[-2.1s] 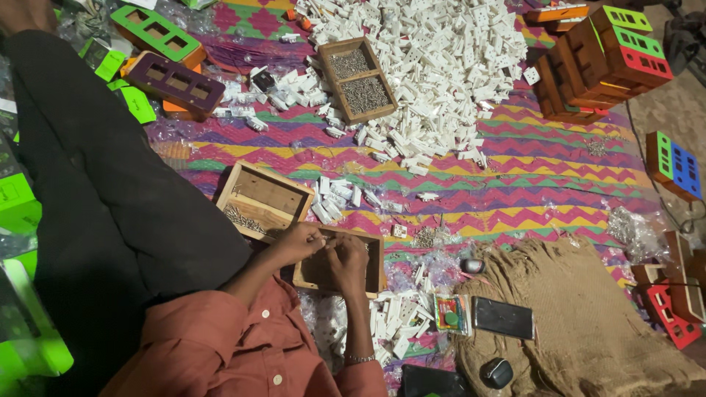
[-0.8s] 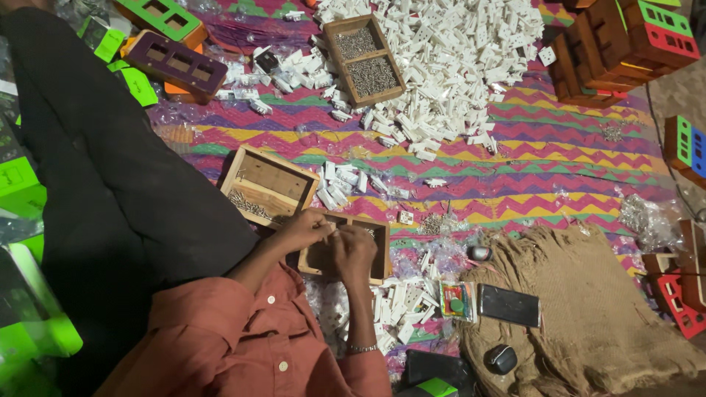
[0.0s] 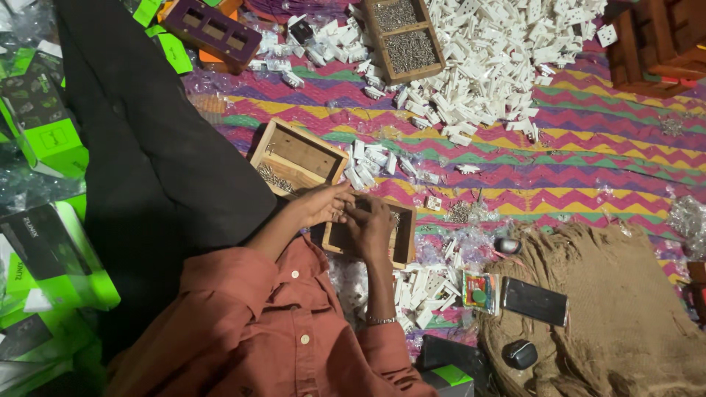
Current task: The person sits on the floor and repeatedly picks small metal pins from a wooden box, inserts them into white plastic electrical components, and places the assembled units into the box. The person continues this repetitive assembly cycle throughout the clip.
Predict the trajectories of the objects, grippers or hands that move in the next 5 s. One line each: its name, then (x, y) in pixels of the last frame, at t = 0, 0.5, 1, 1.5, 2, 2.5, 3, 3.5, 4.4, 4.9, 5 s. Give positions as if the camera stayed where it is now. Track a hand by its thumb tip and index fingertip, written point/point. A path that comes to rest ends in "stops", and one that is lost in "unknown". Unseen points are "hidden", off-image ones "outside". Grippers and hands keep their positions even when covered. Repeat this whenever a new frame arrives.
left hand: (346, 181)/(354, 199) (346, 183)/(349, 203) (353, 204)/(353, 210) (358, 207)/(357, 211) (355, 213)/(352, 213) (352, 211)/(350, 212) (352, 209)/(351, 210) (358, 195)/(357, 205) (358, 208)/(357, 213) (356, 217)/(354, 220) (352, 219)/(349, 220)
right hand: (345, 221)/(348, 206) (345, 221)/(347, 214) (357, 212)/(360, 204) (363, 214)/(364, 207) (364, 220)/(363, 206) (369, 218)/(367, 209) (363, 215)/(365, 207) (392, 219)/(396, 207) (360, 214)/(364, 209) (361, 221)/(365, 206) (358, 227)/(359, 213)

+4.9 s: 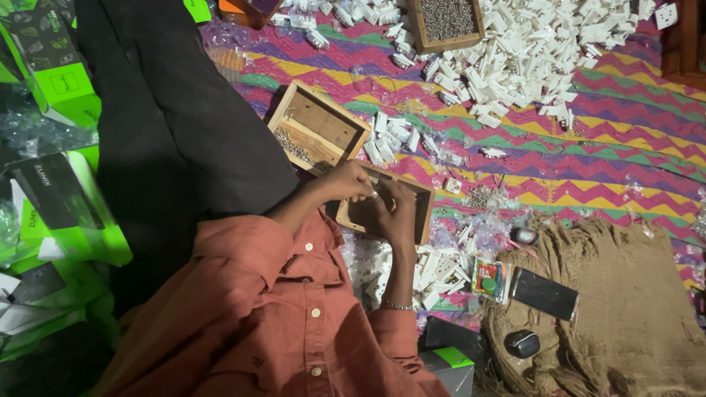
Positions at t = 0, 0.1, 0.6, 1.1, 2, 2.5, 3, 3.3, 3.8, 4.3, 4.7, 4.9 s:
left hand: (371, 194)/(369, 196) (367, 195)/(364, 196) (363, 189)/(362, 191) (365, 184)/(364, 187) (368, 182)/(367, 182) (366, 181)/(368, 181) (370, 188)/(365, 189) (374, 189)/(370, 191) (320, 152)/(304, 128) (322, 171)/(321, 165) (323, 169)/(325, 167) (328, 163)/(333, 163)
right hand: (376, 198)/(382, 183) (373, 204)/(375, 190) (381, 197)/(378, 186) (383, 196)/(381, 186) (379, 197)/(379, 184) (379, 197)/(377, 185) (377, 189)/(379, 186) (383, 194)/(383, 194) stops

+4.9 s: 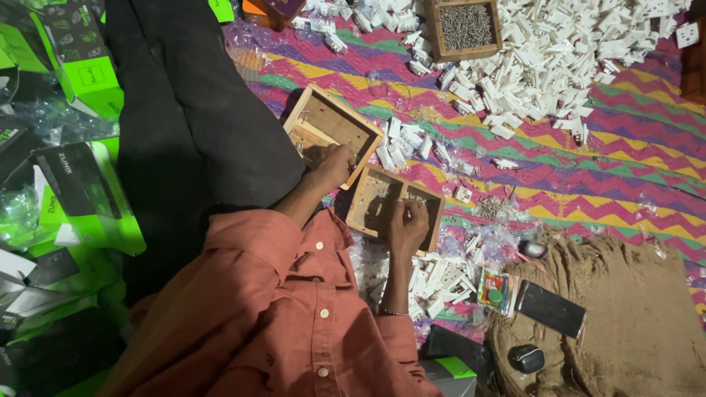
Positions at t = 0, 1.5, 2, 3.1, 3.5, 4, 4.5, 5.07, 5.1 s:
handful of small metal screws: hidden (337, 139) (339, 140) (368, 168) (373, 176) hidden hidden hidden hidden
left hand: (342, 169)/(348, 170) (337, 122)/(339, 126) (351, 128)/(343, 123) (375, 163)/(376, 162) (380, 169)/(381, 177) (376, 184)/(376, 186) (374, 187)/(365, 189) (369, 183)/(359, 182) (369, 184)/(359, 182)
right hand: (401, 200)/(402, 203) (399, 199)/(400, 202) (400, 198)/(400, 201) (381, 175)/(379, 174) (385, 176)/(385, 172) (379, 189)/(385, 183) (372, 198)/(378, 192) (377, 194)/(378, 188) (379, 194)/(379, 189)

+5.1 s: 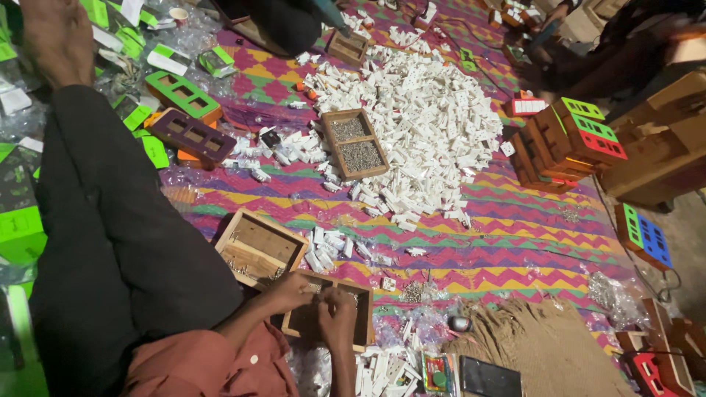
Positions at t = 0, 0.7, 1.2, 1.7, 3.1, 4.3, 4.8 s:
left hand: (312, 296)/(302, 296) (311, 293)/(307, 295) (316, 291)/(313, 300) (311, 278)/(316, 286) (318, 285)/(315, 289) (311, 293)/(307, 296) (317, 285)/(312, 288)
right hand: (323, 304)/(322, 300) (310, 303)/(315, 298) (331, 300)/(331, 299) (293, 302)/(300, 293) (348, 298)/(349, 296) (326, 302)/(325, 295) (348, 304)/(355, 301)

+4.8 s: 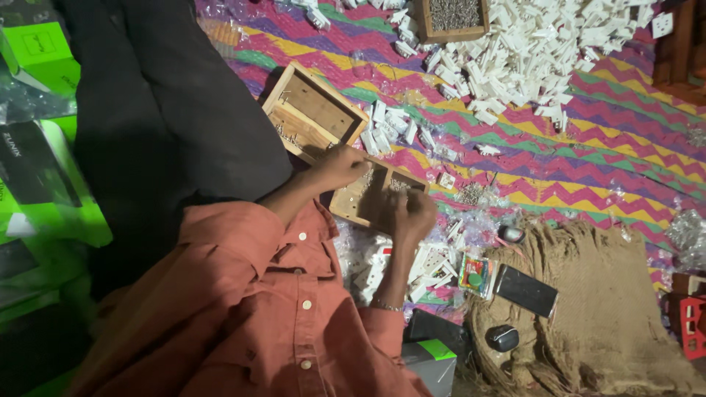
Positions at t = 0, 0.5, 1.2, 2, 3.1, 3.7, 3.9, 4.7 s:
left hand: (369, 167)/(362, 169) (365, 164)/(357, 165) (367, 159)/(372, 169) (360, 175)/(357, 175) (356, 169)/(350, 171) (371, 171)/(362, 184) (368, 153)/(368, 167) (368, 164)/(367, 172)
right hand: (399, 192)/(406, 190) (372, 183)/(381, 179) (368, 167)/(371, 165) (367, 189)/(369, 174) (365, 185)/(367, 170) (388, 183)/(390, 180) (394, 185)/(401, 178) (368, 172)/(373, 169)

